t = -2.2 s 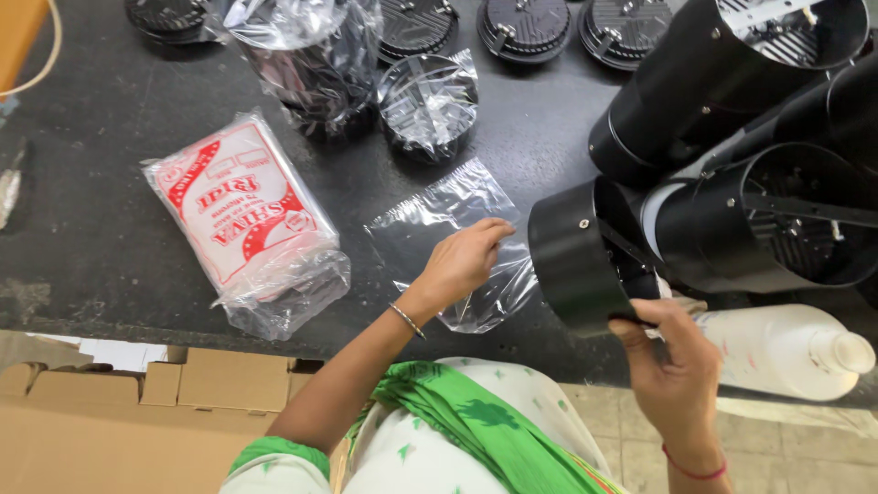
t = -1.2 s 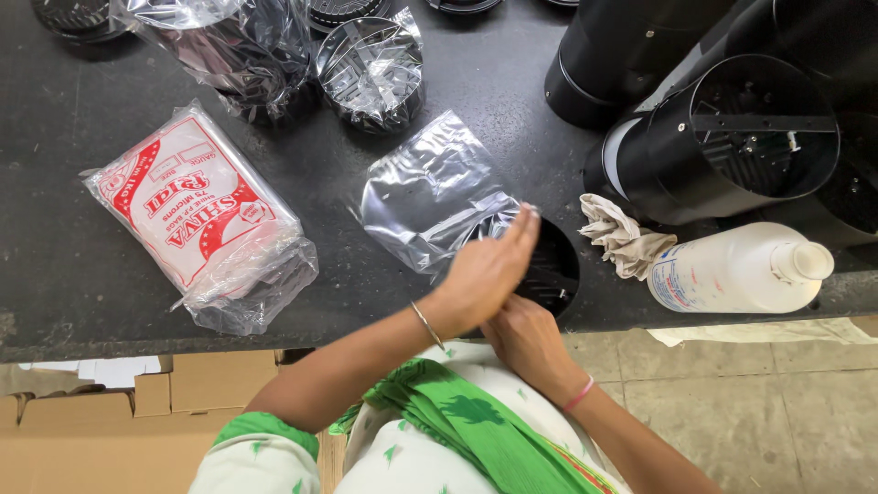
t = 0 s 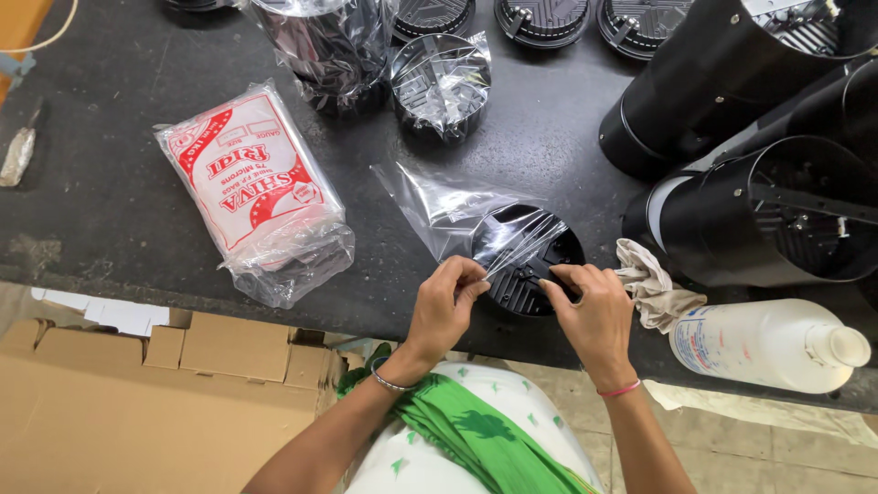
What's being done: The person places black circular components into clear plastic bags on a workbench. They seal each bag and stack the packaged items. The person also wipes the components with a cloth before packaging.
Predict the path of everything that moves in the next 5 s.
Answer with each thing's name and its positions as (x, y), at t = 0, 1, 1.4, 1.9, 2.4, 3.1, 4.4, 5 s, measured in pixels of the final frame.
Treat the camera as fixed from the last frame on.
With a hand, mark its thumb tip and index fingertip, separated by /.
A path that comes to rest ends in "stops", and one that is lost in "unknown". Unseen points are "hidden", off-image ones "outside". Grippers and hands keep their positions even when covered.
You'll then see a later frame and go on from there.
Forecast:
black round light housing: (527, 258) (526, 221) (514, 229) (498, 245) (479, 249) (465, 204) (477, 205) (482, 213)
clear plastic bag: (466, 220) (474, 219) (450, 230) (437, 243) (461, 249) (478, 223) (474, 212) (484, 220)
left hand: (485, 283)/(477, 275) (515, 300)/(514, 293) (546, 220)/(533, 189) (553, 206)/(540, 204) (585, 220)/(575, 224) (454, 300)/(474, 231) (482, 254)/(491, 222) (506, 280)/(514, 249)
right hand: (545, 283)/(556, 272) (538, 242)/(548, 238) (527, 271)/(533, 250) (526, 283)/(532, 264) (552, 296)/(549, 274) (549, 283)/(601, 240) (503, 306)/(503, 290) (524, 278)/(563, 222)

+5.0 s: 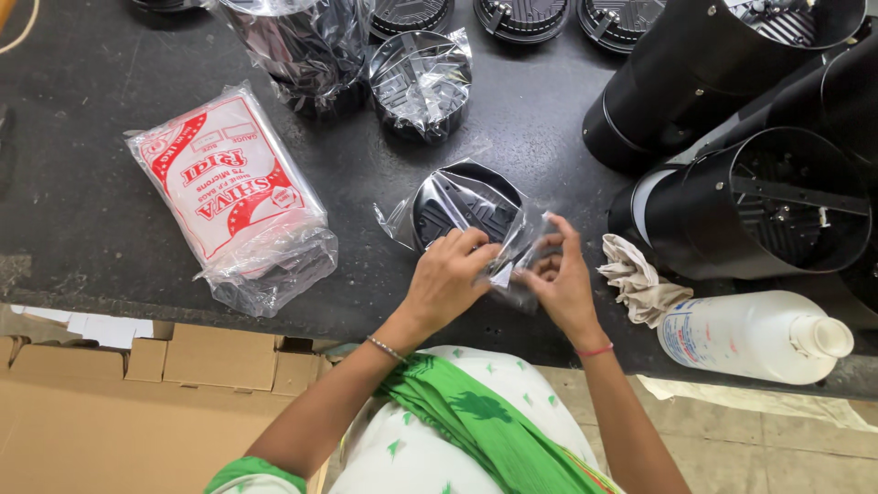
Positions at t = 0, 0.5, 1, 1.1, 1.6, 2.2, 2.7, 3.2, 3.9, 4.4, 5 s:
black round light housing: (466, 213) (465, 207) (465, 208) (464, 208) (470, 173) (421, 53) (416, 48) stops
clear plastic bag: (469, 220) (462, 210) (458, 205) (456, 206) (462, 168) (423, 46) stops
black round light housing: (779, 203) (779, 203) (779, 203) (779, 203) (779, 203) (779, 203) (775, 203) (512, 242) (478, 262) (488, 255) (496, 224)
crumpled off-white cloth: (638, 281) (638, 281) (638, 281) (638, 281) (638, 281) (638, 281) (638, 281) (638, 281) (628, 268) (520, 206) (544, 222)
left hand: (494, 280)/(500, 248) (477, 237)/(481, 236) (485, 285)/(480, 248) (483, 285)/(485, 240) (454, 250)/(471, 239) (403, 100)/(405, 94) (400, 139)/(375, 80) (421, 199)/(465, 194) (418, 227)/(446, 233) (447, 203)/(468, 224) (443, 175)/(466, 189)
right hand: (512, 277)/(549, 219) (507, 235)/(546, 193) (495, 279)/(499, 235) (500, 281)/(502, 237) (502, 247)/(502, 226) (511, 293)/(511, 282) (723, 247)/(744, 220) (623, 247)/(616, 250) (612, 292)/(624, 265) (524, 243)/(523, 212) (551, 254)/(553, 219)

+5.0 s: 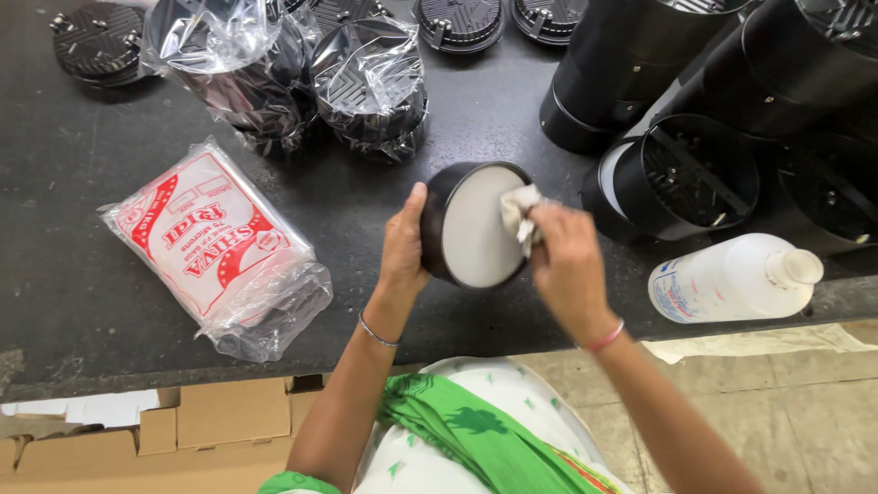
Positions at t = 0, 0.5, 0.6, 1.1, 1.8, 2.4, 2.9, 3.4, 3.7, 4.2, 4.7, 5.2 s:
black round light housing: (477, 225) (486, 207) (491, 203) (513, 191) (518, 199) stops
clear plastic bag: hidden hidden hidden hidden hidden hidden (340, 300) (394, 268) (387, 234) (426, 329) (424, 316) (447, 306)
crumpled off-white cloth: (521, 214) (598, 260) (626, 242) (626, 250) stops
left hand: (418, 189)/(443, 198) (424, 189)/(449, 188) (431, 178)/(457, 180) (555, 230)/(531, 224) (306, 319)/(297, 319) (322, 346)/(313, 339) (340, 327)/(275, 286) (366, 273)/(354, 248) (321, 233)/(314, 230) (424, 303)/(349, 249) (387, 259)/(368, 248) (375, 268)/(375, 259)
right hand: (534, 243)/(529, 210) (611, 285)/(612, 254) (622, 283)/(640, 239) (594, 270)/(599, 244) (359, 310)/(330, 308) (279, 239)/(280, 246) (386, 274)/(386, 276) (452, 221)/(445, 228) (443, 279)/(423, 261) (434, 275)/(425, 261) (436, 272)/(436, 251) (459, 227)/(461, 227)

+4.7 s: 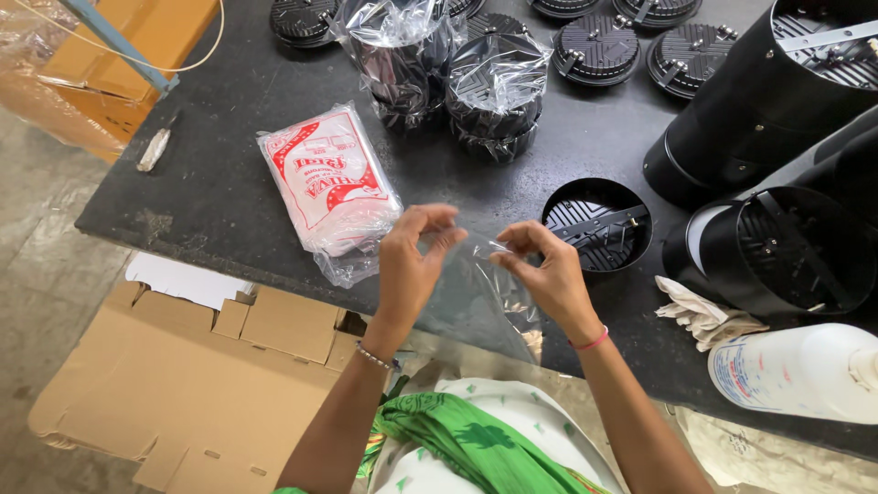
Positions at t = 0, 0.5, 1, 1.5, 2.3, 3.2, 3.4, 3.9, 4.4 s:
black round light housing: (595, 228) (595, 228) (595, 228) (595, 228) (595, 228) (595, 228) (595, 228) (588, 228) (601, 254)
clear plastic bag: (473, 295) (496, 295) (488, 312) (484, 287) (479, 221) (428, 223) (438, 212) (444, 209) (442, 192)
left hand: (459, 232)/(446, 217) (445, 240)/(448, 231) (492, 239)/(477, 246) (417, 174)/(415, 200) (542, 310)/(540, 329) (346, 192)/(335, 161) (442, 217)/(393, 167) (474, 260)/(488, 212) (459, 234)/(461, 234)
right hand: (496, 262)/(503, 244) (531, 228)/(533, 229) (501, 255)/(506, 237) (590, 233)/(562, 261) (474, 201)/(508, 143) (465, 296)/(489, 207) (464, 289)/(494, 204) (621, 244)/(610, 215) (629, 261)/(620, 245)

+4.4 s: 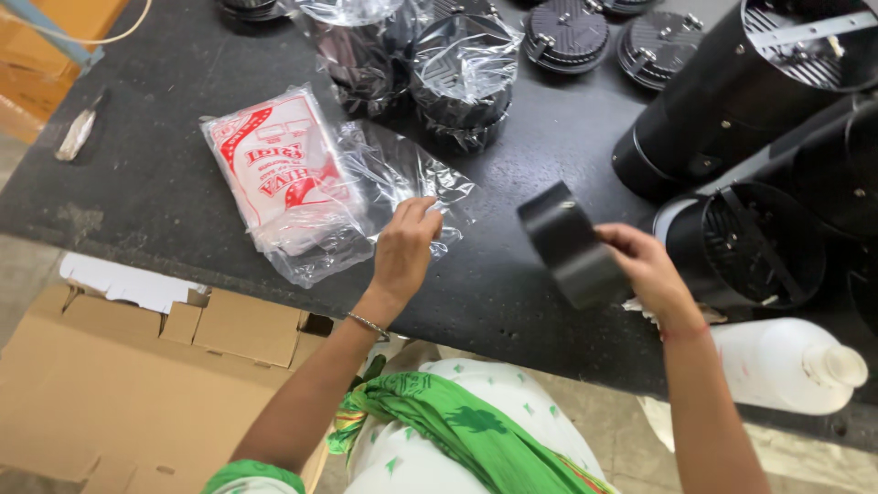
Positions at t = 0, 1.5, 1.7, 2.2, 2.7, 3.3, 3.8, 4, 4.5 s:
black round light housing: (571, 247) (498, 235) (487, 240) (484, 239) (466, 217) (446, 232) (448, 250) (439, 227) (487, 217)
clear plastic bag: (409, 185) (419, 171) (413, 204) (414, 195) (413, 203) (421, 237) (424, 246) (436, 233) (494, 220)
left hand: (428, 230)/(431, 230) (473, 275)/(500, 233) (473, 274)/(501, 226) (455, 295)/(420, 264) (439, 273)/(437, 270) (462, 196)/(438, 170) (486, 201)/(484, 195) (533, 227)/(533, 221) (552, 258)/(562, 238)
right hand: (598, 254)/(589, 238) (510, 249)/(514, 237) (497, 258)/(502, 248) (503, 256)/(507, 230) (490, 234)/(488, 214) (474, 250)/(482, 233) (489, 280)/(507, 249) (500, 270)/(512, 249) (515, 281)/(519, 263)

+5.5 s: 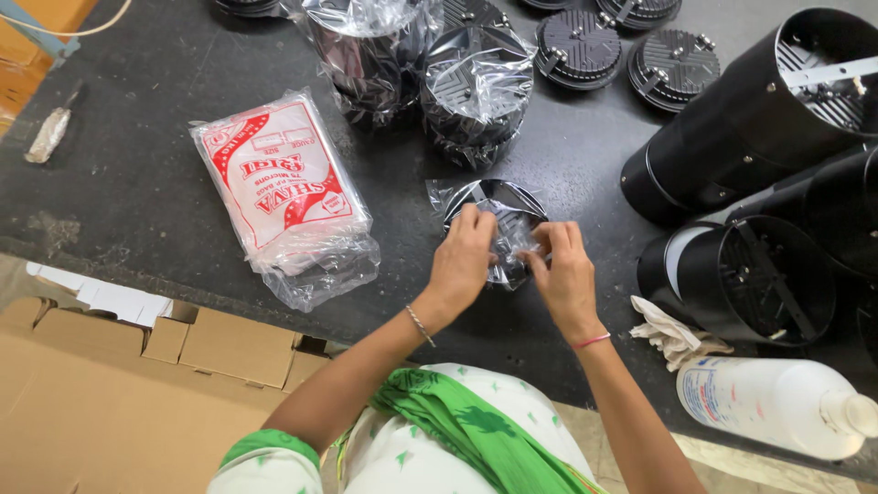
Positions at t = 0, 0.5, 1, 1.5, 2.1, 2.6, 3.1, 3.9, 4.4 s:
black round light housing: (495, 231) (495, 228) (542, 174) (479, 55) (478, 48) stops
clear plastic bag: (491, 231) (490, 223) (539, 165) (488, 44) (482, 40) stops
red and white pack of plastic bags: (283, 192) (283, 192) (283, 192) (283, 192) (283, 192) (283, 192) (292, 198) (303, 185) (304, 182)
left hand: (492, 255)/(488, 235) (493, 297)/(494, 270) (493, 238)/(500, 235) (460, 89)/(456, 82) (388, 153)/(364, 80) (306, 271)/(270, 239) (354, 260)/(348, 249) (385, 298)/(377, 275) (378, 255)/(368, 240)
right hand: (528, 254)/(534, 240) (526, 287)/(522, 259) (544, 274)/(569, 233) (609, 250)/(622, 231) (762, 189)/(760, 173) (564, 286)/(560, 293) (541, 289)/(521, 274) (355, 204)/(359, 201) (393, 246)/(384, 240)

